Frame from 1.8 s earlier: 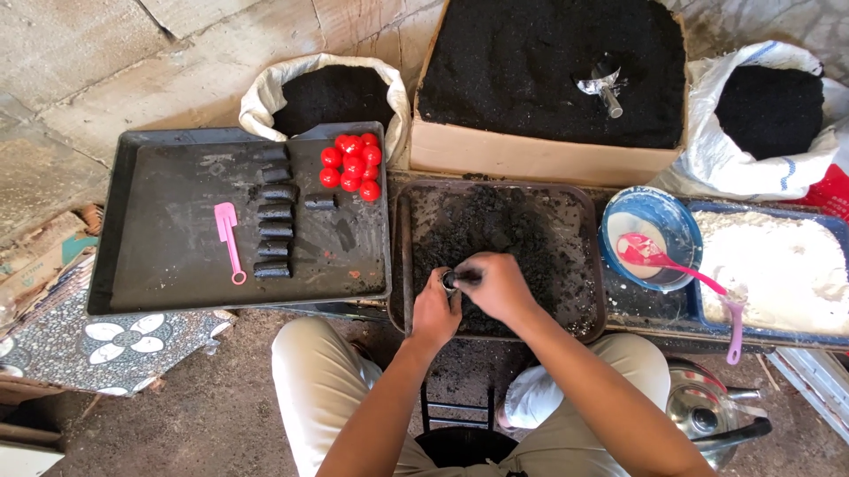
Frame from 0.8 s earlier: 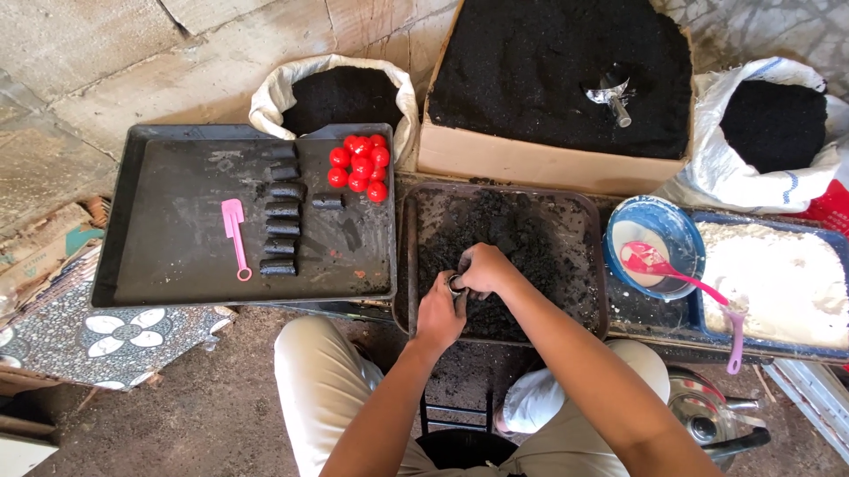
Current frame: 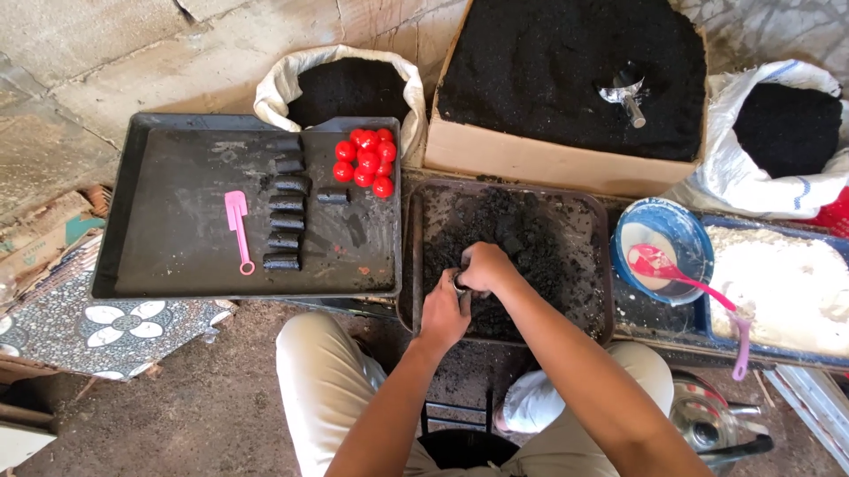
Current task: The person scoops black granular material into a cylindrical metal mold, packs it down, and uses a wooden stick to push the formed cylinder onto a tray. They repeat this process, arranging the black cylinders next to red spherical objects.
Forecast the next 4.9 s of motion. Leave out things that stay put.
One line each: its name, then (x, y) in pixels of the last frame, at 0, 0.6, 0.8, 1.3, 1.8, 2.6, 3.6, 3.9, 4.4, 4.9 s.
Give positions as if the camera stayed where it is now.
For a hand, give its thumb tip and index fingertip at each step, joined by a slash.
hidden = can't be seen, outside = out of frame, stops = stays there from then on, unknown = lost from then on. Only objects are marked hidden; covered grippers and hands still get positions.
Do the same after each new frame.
right hand: (464, 282)/(464, 276) (464, 279)/(464, 275) (466, 279)/(465, 267) (517, 249)/(521, 241) (524, 270)/(525, 256) (537, 257)/(540, 247) (469, 276)/(460, 264) (466, 280)/(467, 271) stops

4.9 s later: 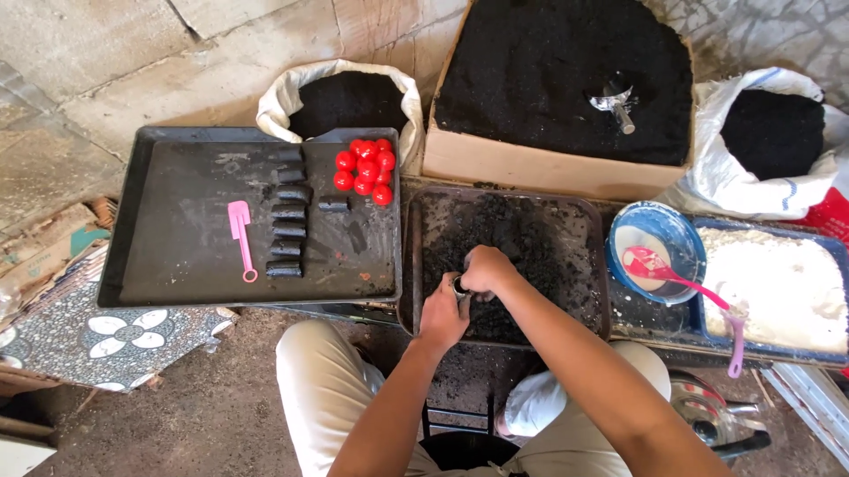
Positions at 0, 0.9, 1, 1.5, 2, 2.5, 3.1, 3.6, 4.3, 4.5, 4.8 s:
cylindrical metal mold: (462, 293) (462, 292) (461, 291) (460, 290) (459, 292) (463, 290) (467, 289) (470, 309) (464, 294) stops
wooden stick: hidden hidden hidden hidden hidden hidden hidden (382, 290) (435, 185) (449, 187) (509, 173)
right hand: (464, 284)/(468, 278) (480, 306)/(467, 292) (477, 309)/(466, 295) (482, 308)/(468, 291) (473, 308)/(477, 298) (417, 291)/(414, 288) (395, 322)/(410, 318) (396, 281)/(384, 276) (406, 188)/(421, 206) (415, 184)/(424, 209) (464, 161)/(478, 200)

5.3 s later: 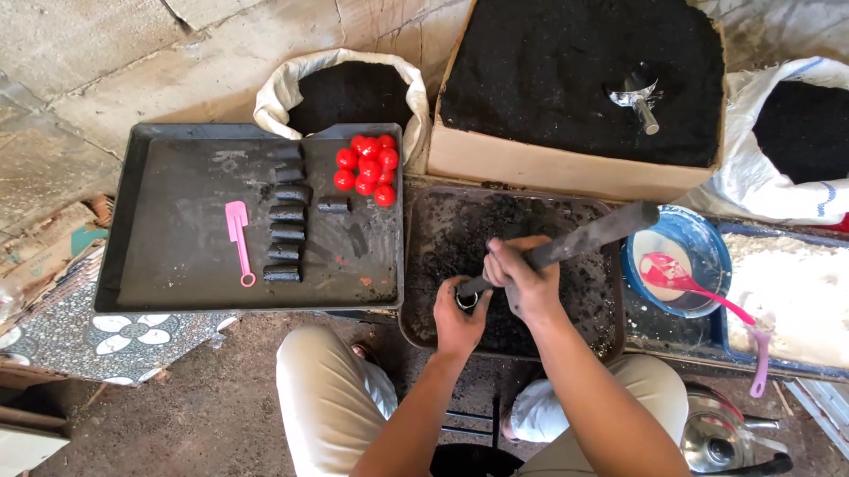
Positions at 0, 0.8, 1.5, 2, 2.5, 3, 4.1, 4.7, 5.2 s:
wooden stick: (550, 252) (500, 276) (491, 273) (487, 277) (482, 275) (484, 271) (510, 271) (489, 273) (496, 279)
left hand: (485, 290)/(465, 277) (472, 296)/(470, 295) stops
right hand: (493, 241)/(515, 283) (456, 263)/(480, 300) (453, 264)/(472, 302) (448, 269)/(466, 310) (452, 267)/(464, 303) (452, 262)/(479, 298) (471, 256)/(488, 296) (452, 266)/(472, 304) (455, 272)/(481, 307)

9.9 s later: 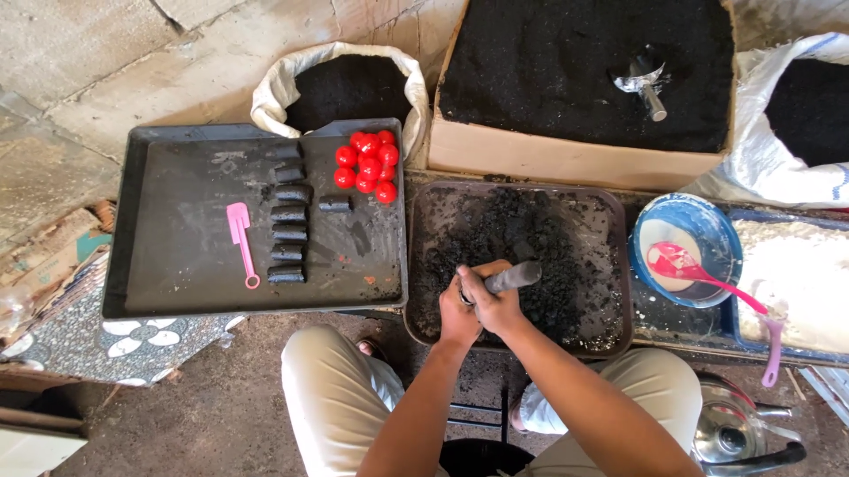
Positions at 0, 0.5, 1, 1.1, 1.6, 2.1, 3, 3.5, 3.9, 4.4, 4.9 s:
cylindrical metal mold: (466, 297) (469, 295) (467, 295) (467, 297) (465, 295) (468, 297) (461, 296) (465, 292) (466, 296) (429, 259) (377, 278)
wooden stick: (500, 281) (504, 273) (502, 273) (502, 275) (501, 277) (504, 272) (490, 274) (495, 291) (510, 316) (524, 354) (440, 378)
left hand: (480, 291)/(472, 293) (481, 288)/(473, 291) (479, 288)/(474, 290) (480, 289)/(474, 291) (479, 288)/(473, 291) (478, 290)/(472, 294) (435, 304)/(476, 316) (453, 285)/(470, 294) (454, 289)/(470, 299) (414, 241)/(436, 250) (361, 262)/(379, 267)
right hand: (458, 267)/(482, 302) (462, 263)/(483, 299) (459, 266)/(485, 300) (460, 267)/(487, 300) (459, 266)/(481, 301) (461, 260)/(482, 299) (457, 281)/(471, 292) (470, 304)/(468, 293) (483, 319)/(473, 314) (481, 350)/(470, 331) (436, 391)/(433, 356)

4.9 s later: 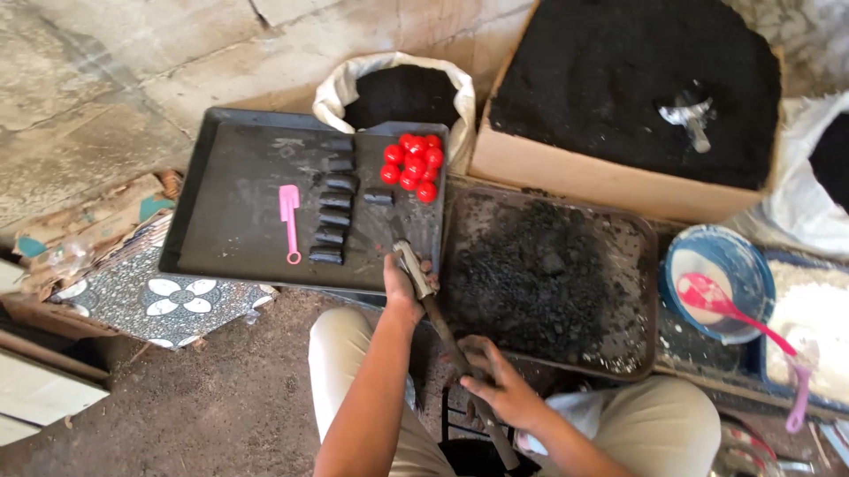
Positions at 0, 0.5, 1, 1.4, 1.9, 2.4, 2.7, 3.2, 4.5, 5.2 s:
cylindrical metal mold: (413, 269) (397, 264) (399, 270) (399, 271) (398, 268) (404, 273) (409, 272) (426, 269) (458, 274) (450, 274)
wooden stick: (464, 368) (430, 330) (425, 326) (418, 323) (411, 313) (417, 319) (442, 344) (498, 355) (480, 253) (465, 249)
left hand: (400, 252)/(416, 259) (380, 238)/(407, 252) (392, 241)/(394, 257) (397, 244)/(396, 259) (396, 242)/(394, 256) (400, 245)/(404, 260) (405, 244)/(411, 259) (421, 243)/(402, 264) (470, 282)/(443, 278) (397, 264)/(386, 259)
right hand: (460, 379)/(459, 347) (448, 364)/(454, 339) (448, 364)/(451, 338) (441, 355)/(445, 334) (430, 337)/(433, 315) (439, 347)/(442, 325) (469, 376)/(475, 356) (526, 404)/(527, 382) (473, 307)/(488, 291) (430, 280)/(436, 274)

